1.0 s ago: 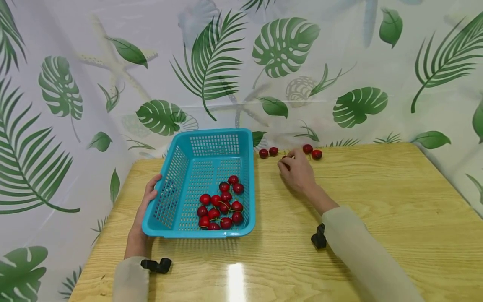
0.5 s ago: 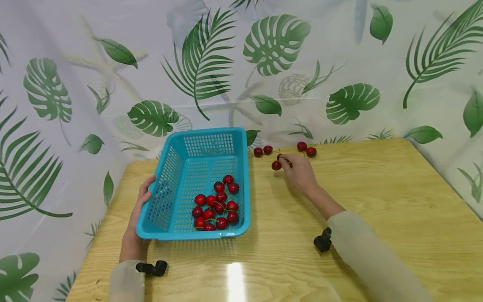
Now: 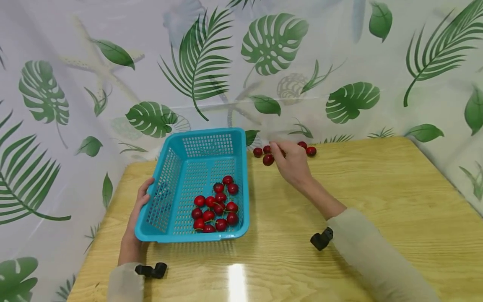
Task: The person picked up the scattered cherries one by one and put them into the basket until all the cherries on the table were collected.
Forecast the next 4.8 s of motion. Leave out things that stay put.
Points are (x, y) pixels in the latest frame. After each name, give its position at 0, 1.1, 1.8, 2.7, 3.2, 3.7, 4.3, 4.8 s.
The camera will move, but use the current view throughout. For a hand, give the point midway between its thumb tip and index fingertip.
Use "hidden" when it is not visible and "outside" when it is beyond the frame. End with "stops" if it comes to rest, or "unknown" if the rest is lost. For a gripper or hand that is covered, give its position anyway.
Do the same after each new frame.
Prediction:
red cherry: (268, 159) (217, 189) (211, 192) (211, 193) (212, 189) (199, 188) stops
right hand: (276, 150) (223, 180) (232, 188) stops

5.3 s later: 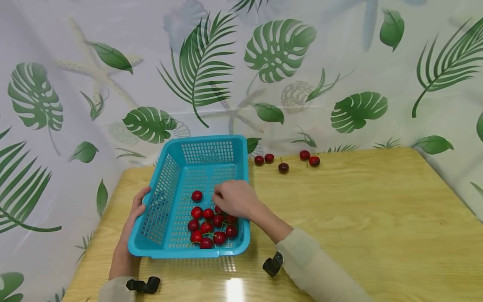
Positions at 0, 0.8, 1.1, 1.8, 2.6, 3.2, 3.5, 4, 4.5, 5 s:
red cherry: (314, 161) (314, 161) (314, 161) (320, 159) hidden hidden hidden hidden (283, 170) (247, 179)
right hand: (228, 195) (261, 157) (290, 154) (310, 161) (311, 164) (311, 158) (309, 158) (301, 157) (287, 161) (258, 168)

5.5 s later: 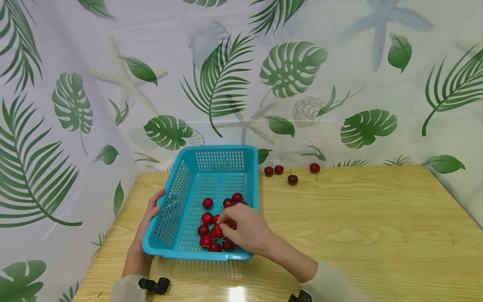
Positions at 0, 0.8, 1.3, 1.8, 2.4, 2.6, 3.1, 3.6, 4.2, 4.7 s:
red cherry: (217, 232) (208, 239) stops
right hand: (230, 219) (223, 240) (229, 232) (245, 205) (286, 182) (289, 182) (291, 182) (292, 183) stops

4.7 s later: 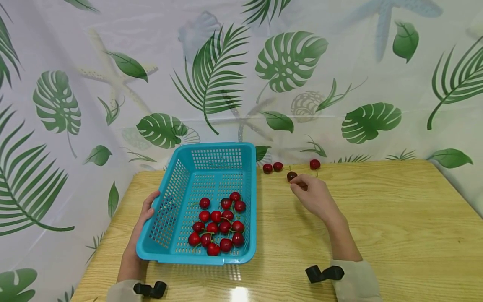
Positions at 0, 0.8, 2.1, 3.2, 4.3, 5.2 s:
dark red cherry: (291, 176) (291, 176) (291, 176) (296, 187) (273, 164) (225, 177)
right hand: (295, 182) (304, 177) (290, 160) (304, 178) (289, 171) (246, 175)

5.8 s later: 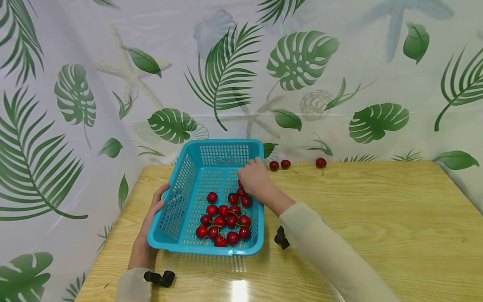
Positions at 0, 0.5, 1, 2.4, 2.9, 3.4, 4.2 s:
right hand: (254, 178) (253, 180) (250, 176) (250, 174) (248, 173) (267, 154) (286, 170)

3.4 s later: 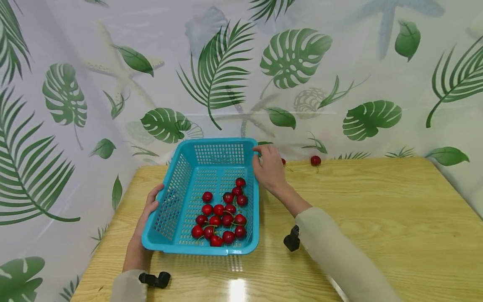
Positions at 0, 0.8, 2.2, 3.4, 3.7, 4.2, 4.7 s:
red cherry: (283, 162) (280, 163) (282, 151) (219, 191) (221, 189) (224, 191) (224, 192)
right hand: (261, 153) (282, 169) (293, 156) (237, 185) stops

